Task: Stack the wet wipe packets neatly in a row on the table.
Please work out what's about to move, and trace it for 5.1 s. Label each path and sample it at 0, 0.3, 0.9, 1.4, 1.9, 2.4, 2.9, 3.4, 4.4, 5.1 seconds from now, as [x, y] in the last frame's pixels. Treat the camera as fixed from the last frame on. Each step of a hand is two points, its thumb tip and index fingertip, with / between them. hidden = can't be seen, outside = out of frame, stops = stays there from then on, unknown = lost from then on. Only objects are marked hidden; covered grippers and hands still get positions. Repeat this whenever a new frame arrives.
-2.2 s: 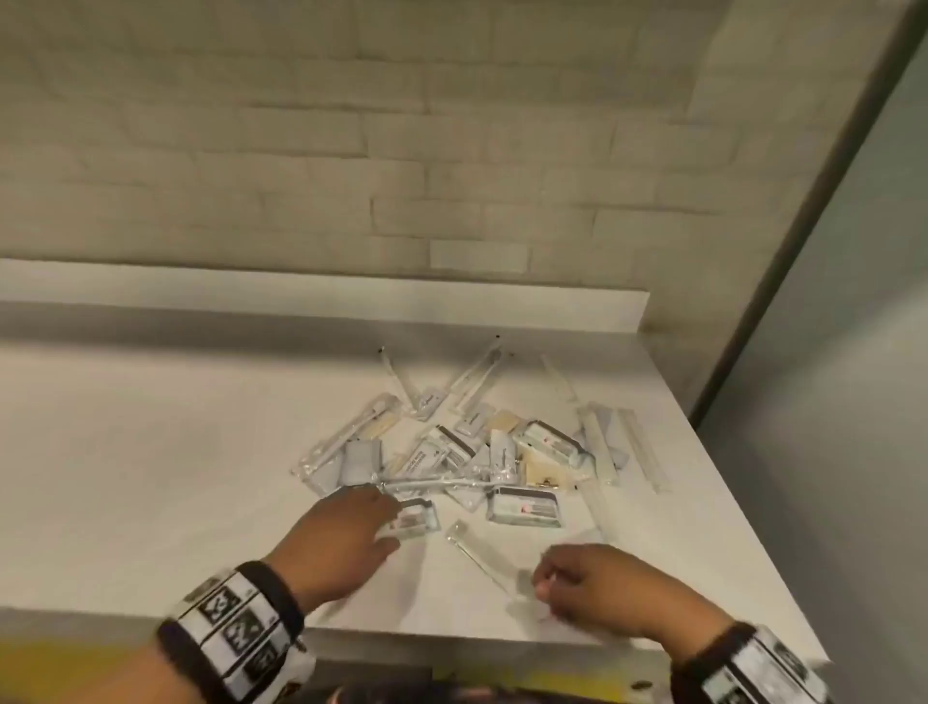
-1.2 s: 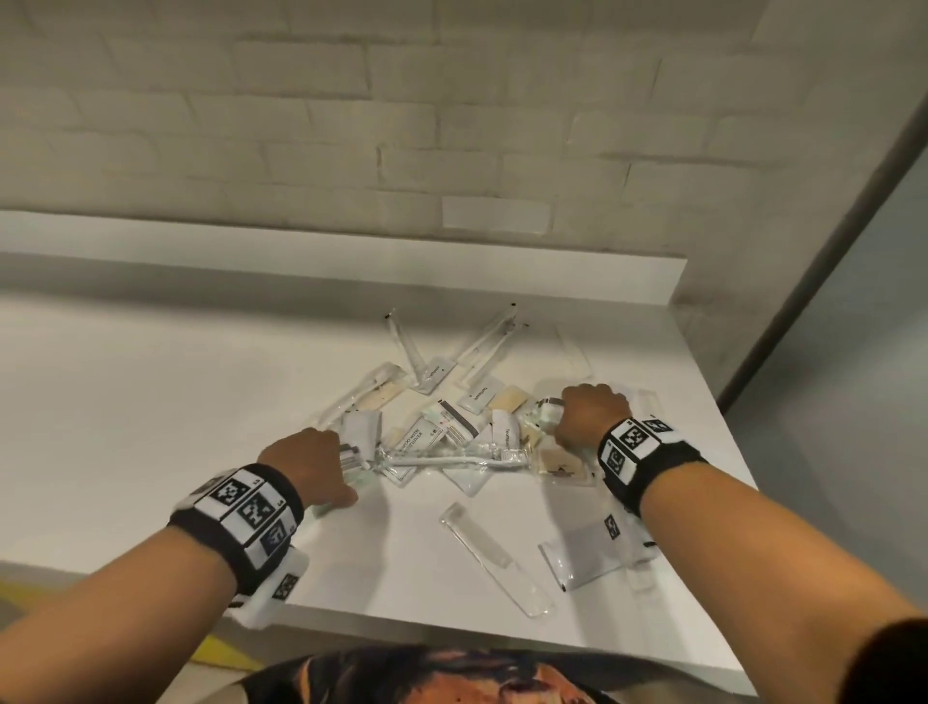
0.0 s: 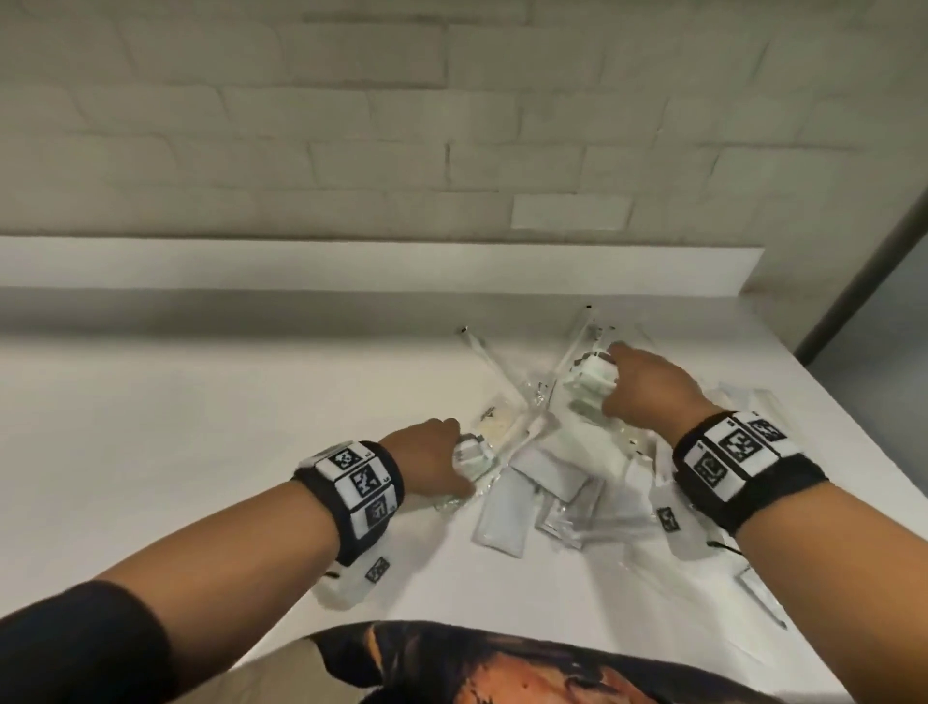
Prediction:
teal wet wipe packet: [473, 456] [392, 437] [378, 460] [376, 459] [379, 463] [400, 466] [389, 473] [386, 472] stops
teal wet wipe packet: [467, 499] [433, 511] [408, 506] [393, 517] [398, 503] [411, 501] [392, 510] [374, 514] stops
teal wet wipe packet: [589, 388] [429, 496] [436, 434] [438, 435] [438, 435] [437, 437] [430, 447] [439, 449] [399, 444] [399, 444]
teal wet wipe packet: [593, 370] [401, 481] [393, 416] [333, 414] [333, 414] [333, 414] [333, 414] [333, 414] [354, 402] [373, 411]
left hand: [471, 488]/[456, 450] [387, 475]/[380, 432] [363, 432]/[366, 439] [366, 449]/[379, 439] [364, 457]/[386, 440] [387, 531]/[405, 443] [379, 520]/[394, 442] [374, 488]/[388, 446] [386, 459]/[394, 449] [385, 452]/[395, 444]
right hand: [606, 403]/[605, 362] [458, 510]/[440, 476] [459, 447]/[448, 410] [401, 534]/[387, 503] [401, 540]/[408, 495] [448, 467]/[454, 421] [452, 467]/[448, 443] [464, 459]/[445, 429] [403, 392]/[411, 396] [396, 422]/[393, 389]

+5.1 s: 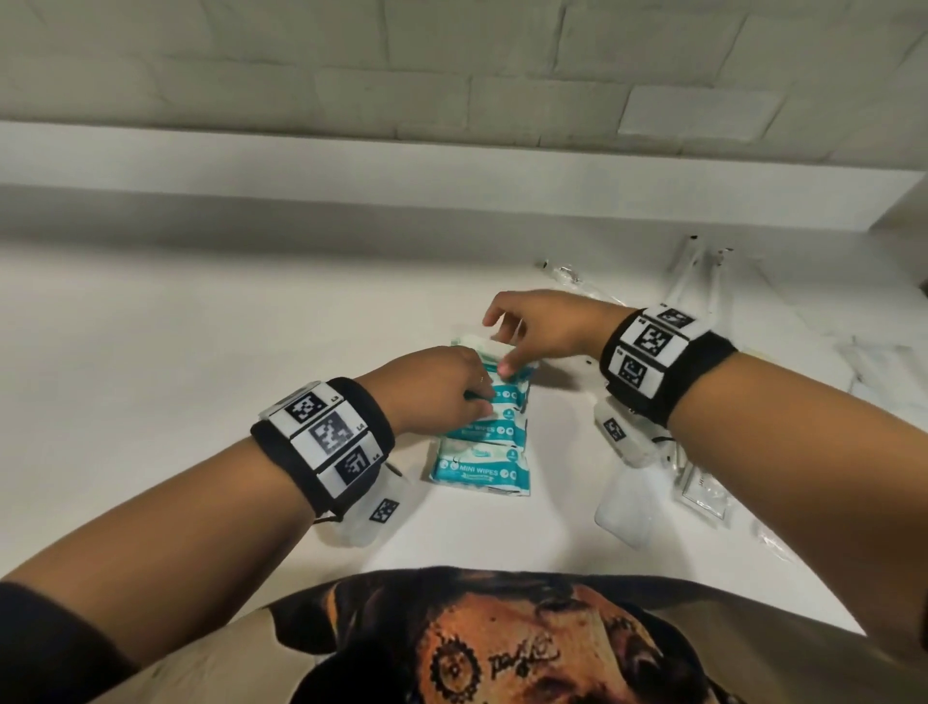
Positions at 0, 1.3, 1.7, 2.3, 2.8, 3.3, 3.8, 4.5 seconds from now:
teal wet wipe packet: [489, 430] [489, 430] [493, 433] [500, 402] [476, 278] [467, 259] stops
teal wet wipe packet: [481, 469] [481, 469] [481, 469] [500, 438] [477, 305] [474, 283] [461, 284] [461, 284]
teal wet wipe packet: [506, 395] [508, 393] [505, 397] hidden hidden [473, 236] [461, 234] [461, 234]
teal wet wipe packet: [500, 363] [511, 364] [511, 364] [482, 337] [461, 235] [470, 221] stops
teal wet wipe packet: hidden [521, 321] [499, 337] [488, 316] [464, 221] [464, 207] stops
left hand: [493, 405]/[495, 393] [505, 385]/[498, 376] [513, 415]/[508, 358] [495, 449]/[518, 350] [471, 311]/[481, 254] [478, 277]/[471, 220] [436, 143]/[468, 207] [416, 173]/[455, 205]
right hand: [498, 368]/[488, 329] [528, 326]/[517, 302] [517, 327]/[498, 312] [517, 301]/[490, 291] [474, 235]/[474, 237] [509, 226]/[508, 210] [499, 181]/[483, 194] [513, 192]/[504, 225]

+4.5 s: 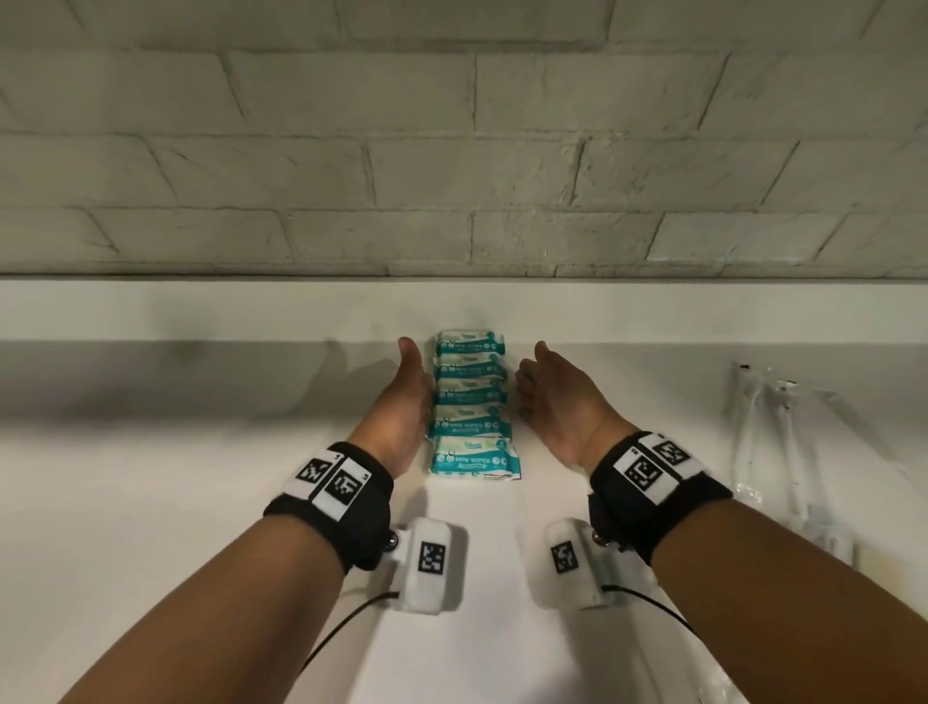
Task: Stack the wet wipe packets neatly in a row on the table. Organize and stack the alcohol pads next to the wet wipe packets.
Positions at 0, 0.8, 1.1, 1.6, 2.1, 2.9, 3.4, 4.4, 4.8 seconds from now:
teal wet wipe packet: [470, 424] [470, 424] [470, 424] [470, 424] [480, 425] [488, 433] [494, 439] stops
teal wet wipe packet: [474, 459] [474, 459] [474, 459] [474, 459] [485, 460] [496, 461] [496, 463] [488, 469] [488, 469]
teal wet wipe packet: [470, 393] [470, 393] [470, 393] [489, 395] [477, 395] [459, 397] [476, 396] stops
left hand: [413, 339]/[463, 366] [406, 348]/[438, 378] [414, 316]/[468, 366] [502, 383]/[470, 368] [486, 498]/[456, 391] [474, 463]/[468, 441] [497, 477]/[505, 437] outside/[850, 694] outside/[775, 643]
right hand: [533, 345]/[520, 372] [535, 345]/[513, 372] [527, 327]/[511, 352] [529, 313]/[521, 342] [547, 352]/[537, 383] [485, 455]/[476, 382] [567, 451]/[546, 409] outside outside

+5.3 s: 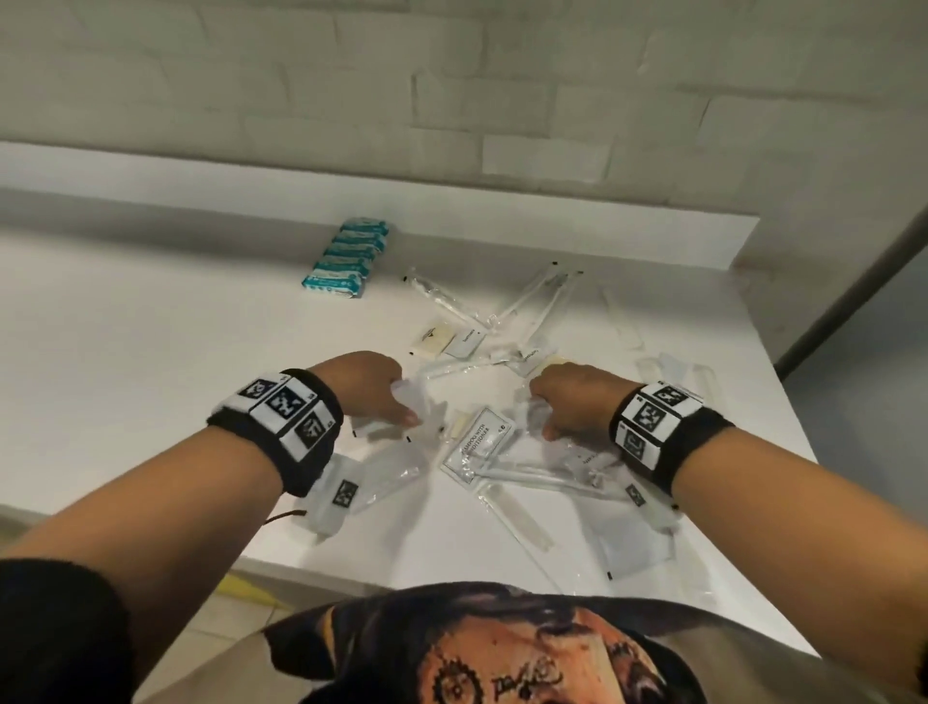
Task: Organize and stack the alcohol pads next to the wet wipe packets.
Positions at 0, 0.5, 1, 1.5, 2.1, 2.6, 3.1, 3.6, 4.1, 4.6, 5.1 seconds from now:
bunch of white alcohol pads: [478, 443] [460, 445] [603, 406] [602, 512] [569, 346] [499, 305] [475, 289] [461, 284] [485, 280] [479, 284] [562, 297]
white alcohol pad packet: [412, 399] [400, 438] [423, 451] [545, 424] [521, 354] hidden hidden hidden hidden hidden hidden
left hand: [419, 417]/[390, 400] [395, 472]/[378, 441] [415, 476]/[406, 451] [545, 439]/[536, 412] [535, 317]/[567, 327] [518, 321]/[531, 305] [480, 300]/[491, 282] [468, 289]/[491, 262] [461, 285]/[477, 277] [459, 260]/[485, 266] [435, 246]/[433, 242]
right hand: [549, 433]/[541, 406] [498, 440]/[482, 433] [616, 448]/[612, 425] [653, 561]/[612, 493] [583, 315]/[587, 307] [502, 347]/[520, 317] [508, 278]/[487, 261] [544, 266]/[553, 239] [508, 270]/[524, 245] [502, 291]/[500, 254] [531, 284]/[533, 271]

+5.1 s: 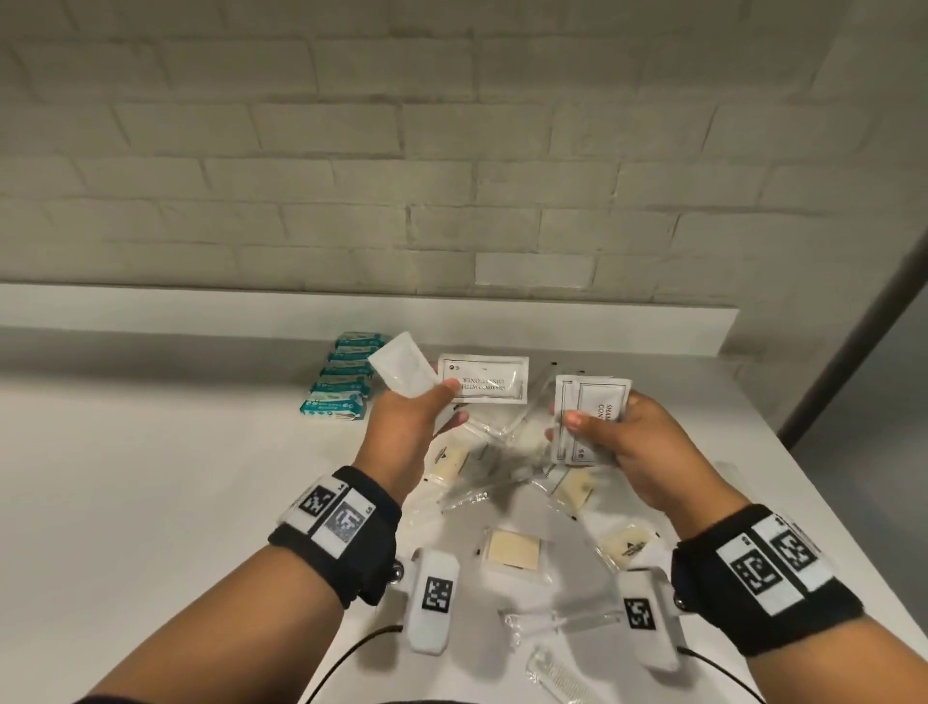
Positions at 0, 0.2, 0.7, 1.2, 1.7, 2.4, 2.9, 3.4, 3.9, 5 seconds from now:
bunch of white alcohol pads: [587, 418] [525, 401] [525, 407] [516, 418] [515, 430] [580, 445] [552, 409] [500, 417] [458, 424] [444, 408]
left hand: [456, 380]/[453, 376] [497, 395]/[502, 383] [494, 410]/[504, 399] [472, 386]/[471, 367] [494, 376]/[508, 381] [488, 450]/[492, 435] [498, 421]/[489, 411] [497, 374]/[537, 388] [478, 376]/[492, 391] [442, 367]/[440, 363]
right hand: [564, 418]/[560, 399] [532, 396]/[519, 377] [549, 403]/[543, 374] [531, 463]/[516, 425] [498, 437]/[508, 400] [554, 437]/[558, 415] [545, 392]/[535, 380] [504, 395]/[486, 385] [462, 454]/[481, 344] [435, 460]/[450, 381]

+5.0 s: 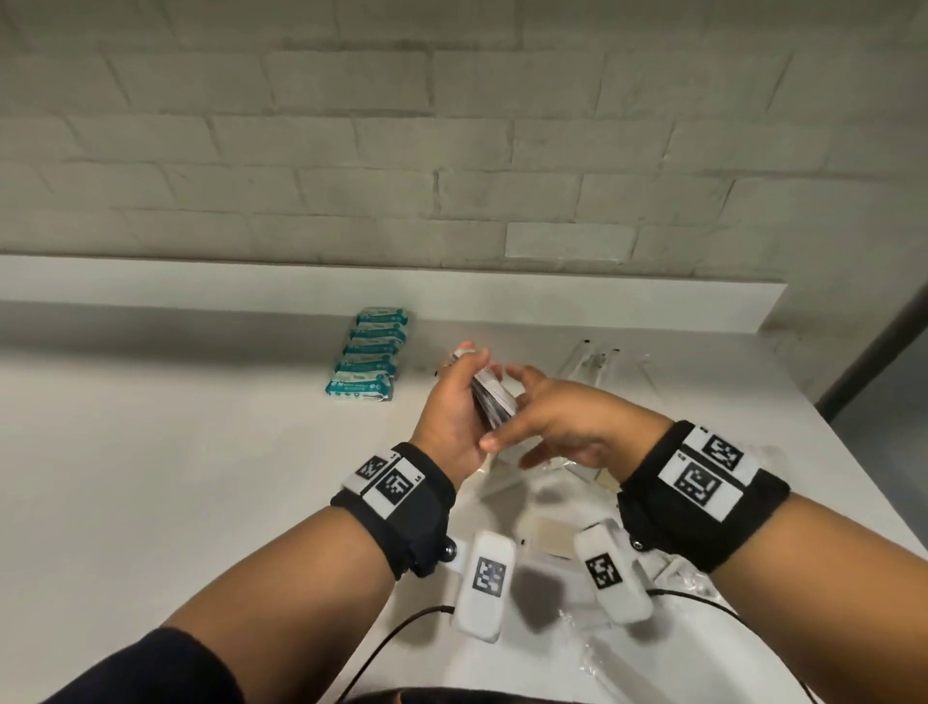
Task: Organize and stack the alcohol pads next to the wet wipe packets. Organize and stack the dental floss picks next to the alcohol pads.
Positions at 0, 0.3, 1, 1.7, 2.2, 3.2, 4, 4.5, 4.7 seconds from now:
bunch of white alcohol pads: [490, 396] [481, 363] [473, 337] [471, 322] stops
small white sachet: hidden [518, 453] [518, 453] [518, 453] [518, 453] [511, 457] [529, 456] [541, 455] [557, 441]
small white sachet: hidden hidden [596, 456] [596, 456] [596, 456] hidden [584, 462] [578, 468] [645, 394]
long clear-wrapped dental pick: hidden hidden [493, 392] [493, 392] [493, 392] [504, 422] [595, 413] stops
left hand: [487, 352]/[484, 347] [475, 344]/[452, 320] [455, 350]/[462, 332] [445, 322]/[444, 312] [442, 286]/[440, 309] [495, 433]/[497, 420] [521, 448]/[518, 426] [528, 451]/[532, 442] [559, 451]/[549, 444]
right hand: [486, 453]/[493, 366] [484, 401]/[486, 376] [484, 359]/[478, 320] [481, 328]/[479, 307] [509, 309]/[502, 309] [561, 432]/[546, 424] [609, 469]/[579, 447] [595, 467]/[594, 463] [658, 410]/[667, 404]

